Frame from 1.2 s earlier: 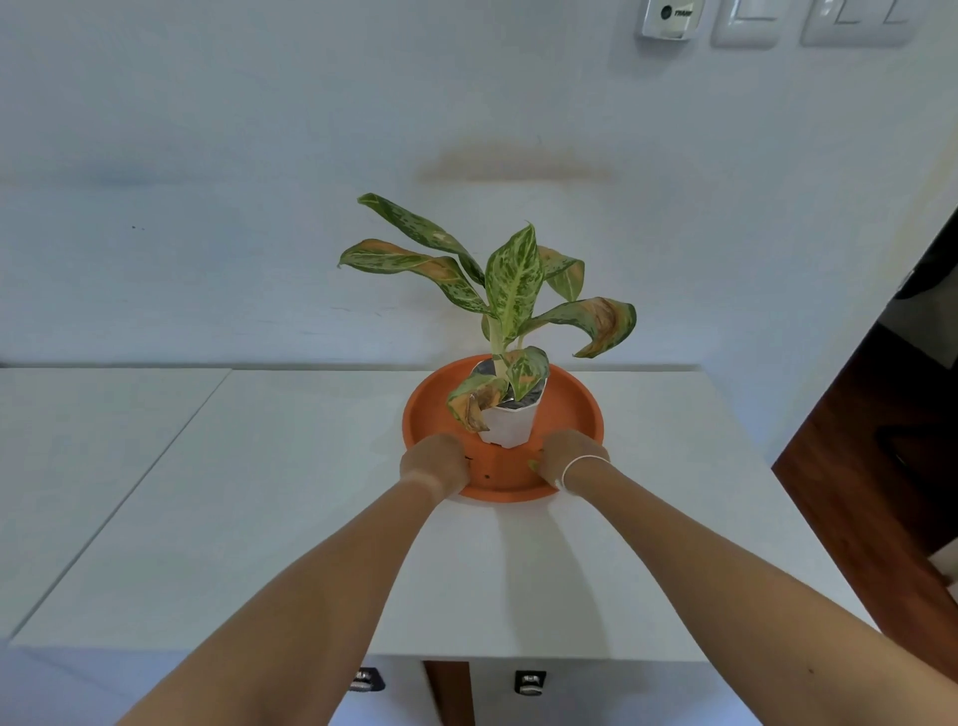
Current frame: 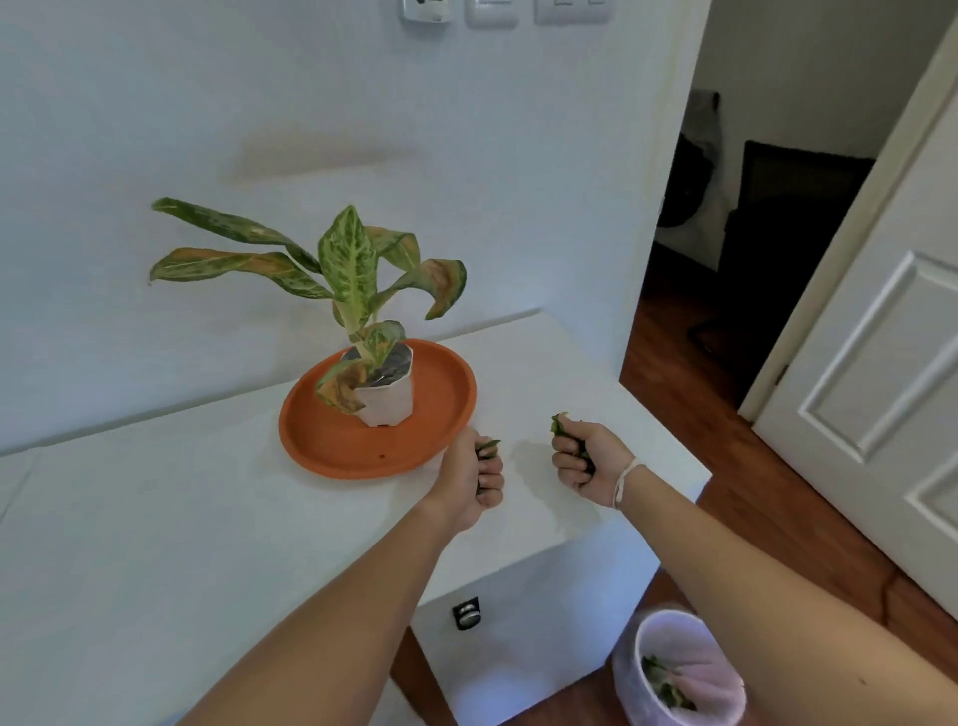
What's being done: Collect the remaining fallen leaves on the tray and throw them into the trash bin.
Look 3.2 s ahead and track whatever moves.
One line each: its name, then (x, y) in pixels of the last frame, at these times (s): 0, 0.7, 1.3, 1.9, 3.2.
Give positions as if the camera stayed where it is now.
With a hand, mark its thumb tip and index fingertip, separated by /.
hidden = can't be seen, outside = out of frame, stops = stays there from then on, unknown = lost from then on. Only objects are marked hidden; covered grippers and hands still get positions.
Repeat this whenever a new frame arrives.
handful of green leaves: (485, 454) (787, 522) (725, 638) hidden hidden
handful of green leaves: (572, 440) (840, 545) (755, 669) hidden hidden
left hand: (486, 451)/(477, 459) (780, 515)/(789, 519) (720, 617)/(727, 627) (697, 625)/(691, 637) (725, 583)/(714, 594)
right hand: (558, 423)/(570, 435) (822, 522)/(842, 540) (749, 653)/(751, 657) (734, 663)/(722, 669) (754, 645)/(739, 649)

